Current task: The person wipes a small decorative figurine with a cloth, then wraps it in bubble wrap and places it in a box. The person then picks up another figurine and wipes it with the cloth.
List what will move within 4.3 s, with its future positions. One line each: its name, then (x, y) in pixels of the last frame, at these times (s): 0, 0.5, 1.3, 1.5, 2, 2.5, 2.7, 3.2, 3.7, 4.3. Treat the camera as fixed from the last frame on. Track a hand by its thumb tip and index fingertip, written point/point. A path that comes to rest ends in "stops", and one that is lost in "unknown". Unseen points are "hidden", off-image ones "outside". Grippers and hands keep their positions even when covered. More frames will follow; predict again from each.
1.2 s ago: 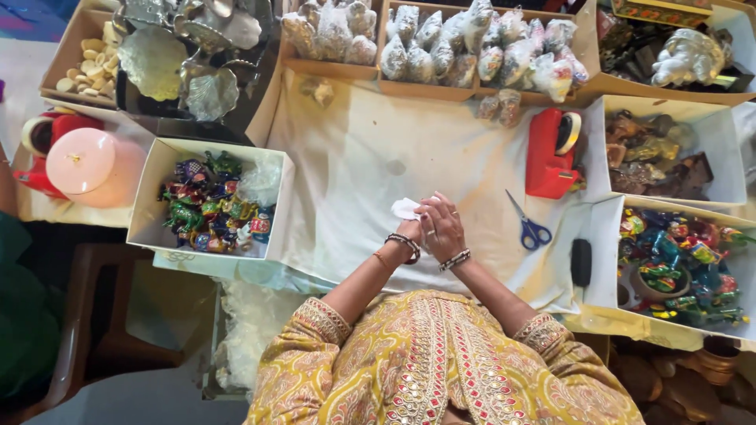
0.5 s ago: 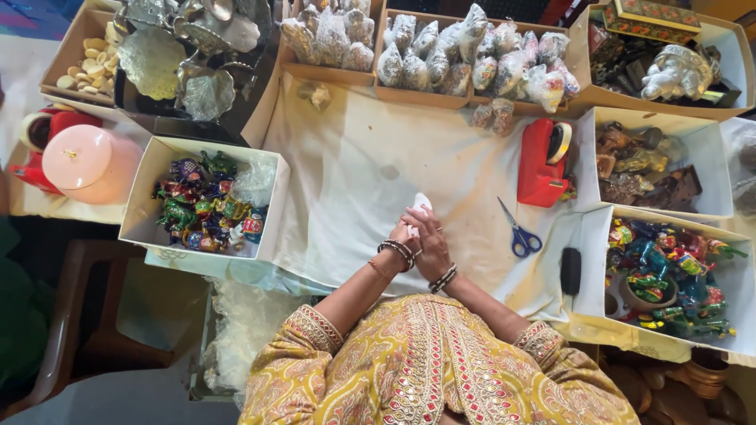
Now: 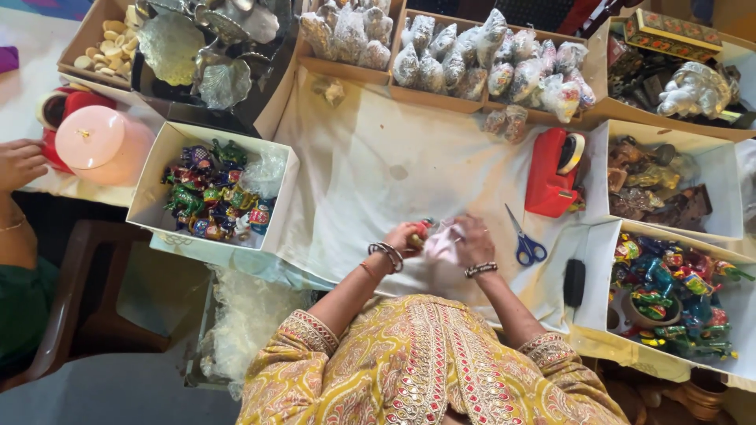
small painted figurine: (419, 234) (409, 198) (403, 200) (396, 193) (418, 236) (409, 218) (413, 217) (424, 217) (404, 195) (418, 233)
pale pink wiping cloth: (443, 244) (448, 243) (424, 218) (424, 220) (429, 225) (457, 218) (427, 221) (465, 216) (453, 245) (427, 215)
left hand: (421, 227)/(423, 226) (403, 192)/(412, 193) (397, 186)/(407, 189) (388, 180)/(397, 183) (419, 219)/(421, 219) (409, 207)/(414, 212) (421, 206)/(429, 210) (422, 205)/(428, 208) (403, 196)/(408, 193) (419, 213)/(428, 219)
right hand: (450, 230)/(454, 221) (463, 237)/(462, 224) (433, 240)/(425, 214) (430, 260)/(426, 231) (431, 225)/(432, 211) (458, 208)/(455, 209) (431, 214)/(436, 209) (464, 210)/(467, 199) (468, 259)/(446, 243) (433, 225)/(431, 209)

